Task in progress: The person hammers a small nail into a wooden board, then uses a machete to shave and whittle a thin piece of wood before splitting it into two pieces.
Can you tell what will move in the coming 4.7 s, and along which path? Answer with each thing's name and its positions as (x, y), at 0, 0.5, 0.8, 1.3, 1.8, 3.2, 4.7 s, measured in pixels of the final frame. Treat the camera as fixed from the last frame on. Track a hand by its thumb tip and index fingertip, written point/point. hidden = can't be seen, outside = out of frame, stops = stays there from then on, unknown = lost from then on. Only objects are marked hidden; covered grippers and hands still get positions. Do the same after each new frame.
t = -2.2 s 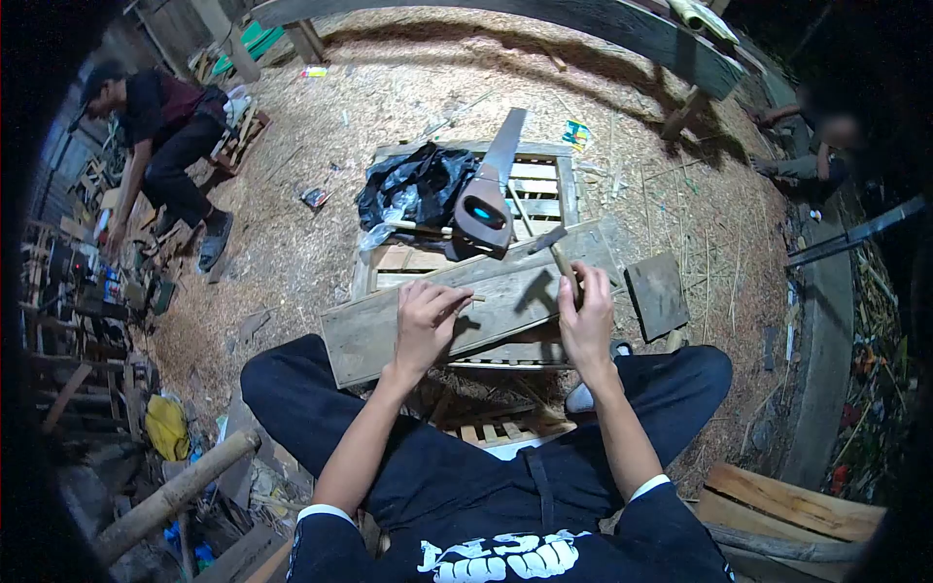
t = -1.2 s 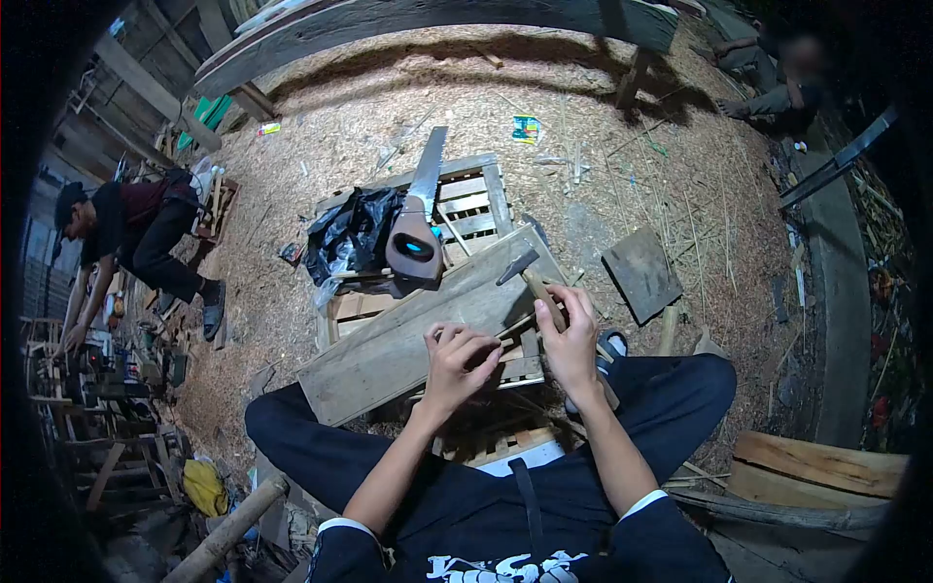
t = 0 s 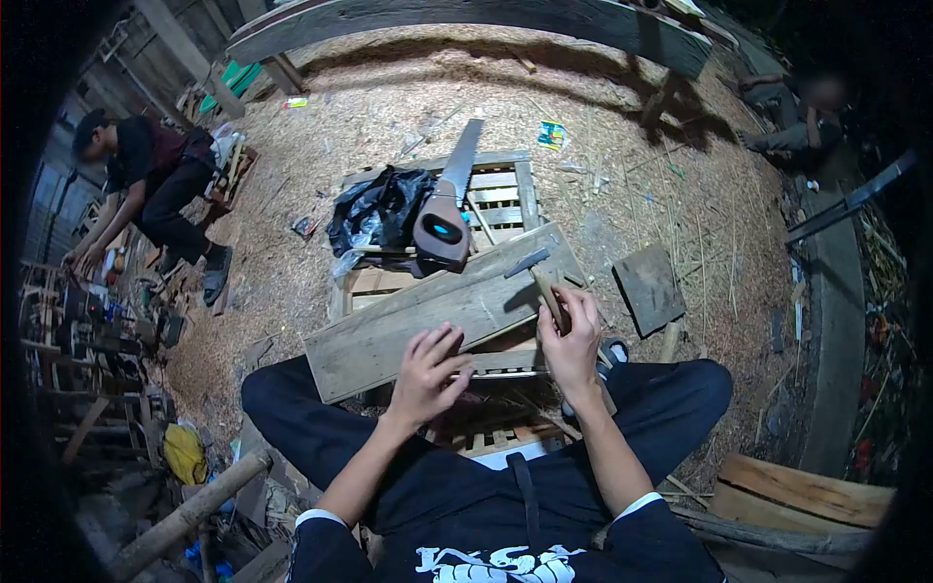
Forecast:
hammer with wooden handle: (553, 303) (458, 331) stops
hand saw with brown handle: (449, 198) (449, 198) (451, 191) (484, 195) (490, 191) stops
thin bamboo stick: (385, 252) (385, 252) (405, 252) (413, 252) (374, 274) (421, 288) (430, 328)
left hand: (465, 370)/(469, 351) (384, 283)/(382, 265) (396, 256)/(394, 238) (396, 261)/(400, 241) (350, 263)/(347, 257) (390, 289)/(379, 267) (421, 352)/(402, 337)
right hand: (548, 306)/(557, 285) (441, 323)/(437, 301) (430, 262)/(428, 229) (502, 259)/(492, 226) (515, 258)/(502, 216) (502, 292)/(507, 286) (437, 339)/(431, 328)

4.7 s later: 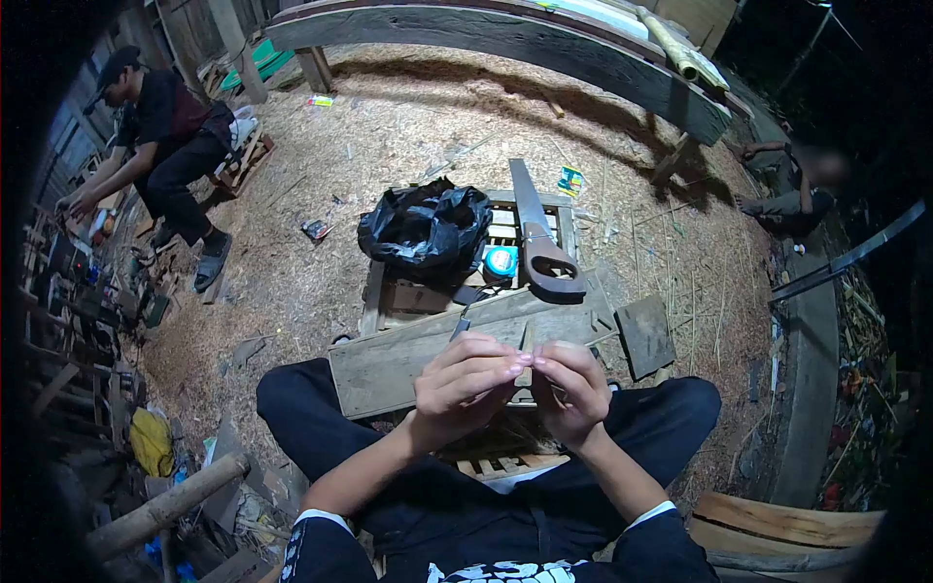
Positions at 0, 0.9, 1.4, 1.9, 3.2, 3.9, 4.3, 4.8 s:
thin bamboo stick: (525, 354) (569, 341) (661, 333) (694, 304) (663, 275) (538, 330) (512, 302) (513, 292)
machete with black handle: hidden (592, 335) (592, 335) (592, 335) (635, 290) (618, 300) (601, 271) (596, 269)
left hand: (518, 376)/(520, 360) (559, 357)/(571, 340) (638, 339)/(659, 322) (684, 298)/(688, 279) (635, 297)/(647, 283) (522, 422)/(529, 415) (506, 383)/(520, 373) (508, 360)/(522, 350)
right hand: (527, 365)/(536, 355) (559, 366)/(566, 347) (657, 358)/(678, 331) (706, 315)/(711, 303) (621, 329)/(625, 323) (582, 385)/(597, 357) (573, 363)/(584, 338) (566, 349)/(580, 318)

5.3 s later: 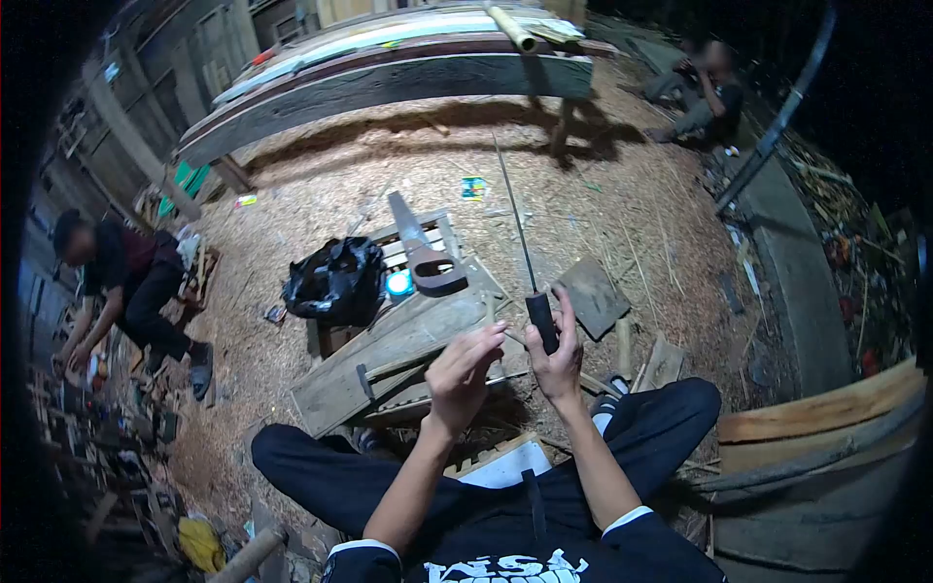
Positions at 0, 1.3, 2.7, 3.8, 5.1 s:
thin bamboo stick: (491, 313) (565, 313) (571, 307) stops
machete with black handle: (526, 262) (574, 310) (583, 312) (581, 303) (584, 303)
left hand: (493, 346)/(499, 331) (564, 318)/(566, 307) (562, 318)/(569, 303) (568, 319)/(577, 298) (567, 316)/(575, 298)
right hand: (529, 325)/(547, 294) (570, 351)/(583, 344) (578, 343)/(589, 339) (577, 333)/(587, 329) (580, 332)/(590, 329)

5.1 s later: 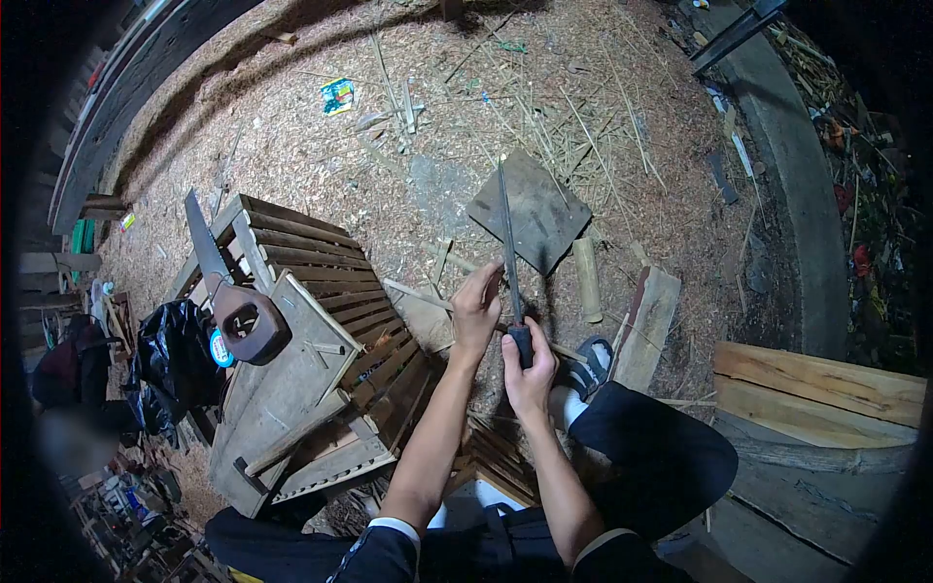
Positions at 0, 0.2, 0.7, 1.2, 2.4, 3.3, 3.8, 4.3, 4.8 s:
thin bamboo stick: (501, 270) (502, 268) (504, 270) (511, 270) (503, 270) (507, 261) (506, 262) (475, 253) (486, 267)
machete with black handle: (510, 265) (511, 265) (512, 267) (518, 265) (512, 278) (516, 258) (514, 255) (483, 248) (489, 264)
left hand: (487, 285)/(495, 258) (492, 282)/(498, 258) (492, 290)/(502, 262) (506, 279)/(507, 258) (492, 291)/(498, 261) (496, 283)/(503, 248) (496, 279)/(503, 251) (468, 265)/(471, 243) (478, 284)/(483, 260)
right hand: (505, 334)/(525, 313) (504, 333)/(524, 314) (505, 334)/(524, 315) (510, 331)/(530, 313) (507, 334)/(528, 316) (516, 323)/(534, 305) (515, 315)/(532, 303) (485, 305)/(503, 291) (497, 320)/(506, 307)

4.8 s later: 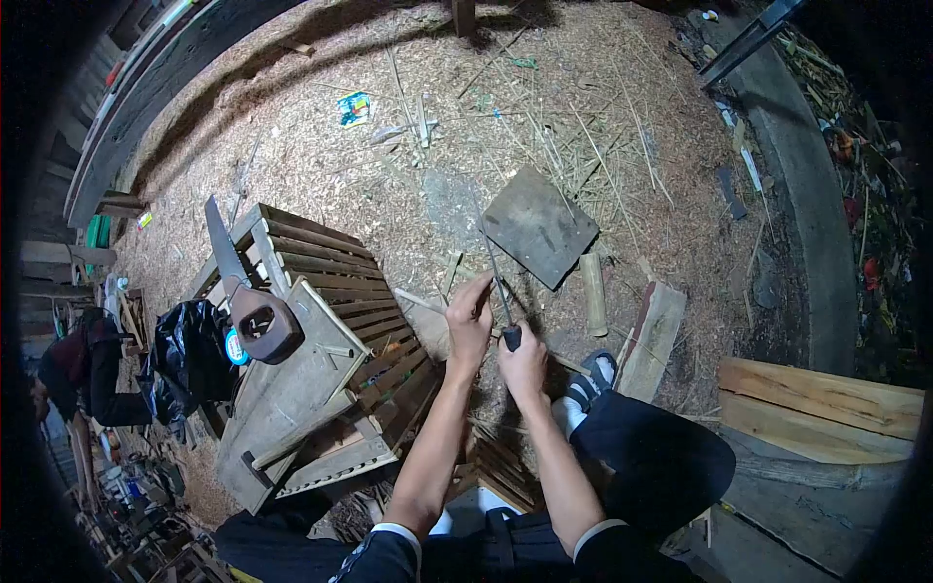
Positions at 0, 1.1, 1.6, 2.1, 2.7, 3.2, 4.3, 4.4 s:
thin bamboo stick: (491, 280) (506, 297) (313, 486) (280, 522) (273, 511) (286, 492) (280, 475) (290, 476)
machete with black handle: (496, 277) (515, 307) (352, 469) (303, 517) (306, 497) (320, 487) (325, 463) (322, 470)
left hand: (483, 296)/(488, 273) (503, 300)/(505, 281) (322, 487)/(286, 483) (286, 520)/(259, 517) (278, 510)/(251, 508) (293, 496)/(276, 490) (301, 487)/(276, 473) (302, 487)/(279, 472)
right hand: (501, 332)/(510, 319) (515, 344)/(524, 334) (391, 556)/(420, 515) (354, 582)/(379, 551) (357, 563)/(379, 535) (363, 551)/(388, 523) (369, 531)/(391, 506) (365, 537)/(387, 511)

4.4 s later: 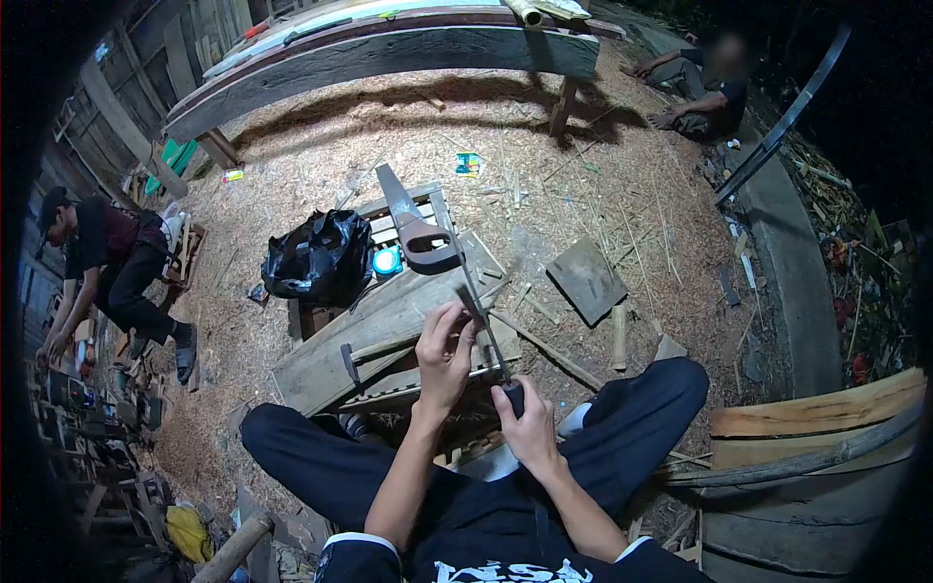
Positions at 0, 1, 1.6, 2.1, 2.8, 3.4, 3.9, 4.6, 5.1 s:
thin bamboo stick: (469, 306) (456, 306) (437, 358) (497, 363) (497, 311) (488, 316) (482, 299) (473, 303) (463, 304)
machete with black handle: (483, 319) (480, 328) (481, 330) (483, 285) (493, 273) (539, 236) (535, 249) (499, 259) (470, 278)
left hand: (470, 321)/(463, 300) (470, 325)/(469, 307) (457, 347)/(467, 329) (500, 357)/(487, 319) (489, 325)/(483, 307) (469, 355)/(465, 342) (467, 344)/(460, 329) (449, 350)/(447, 329) (444, 343)/(444, 333)
right hand: (493, 384)/(507, 377) (497, 385)/(511, 383) (508, 389)/(529, 385) (532, 353)/(552, 329) (545, 310)/(560, 303) (568, 292)/(579, 285) (554, 311)/(569, 308) (521, 312)/(536, 311) (500, 333)/(517, 329)

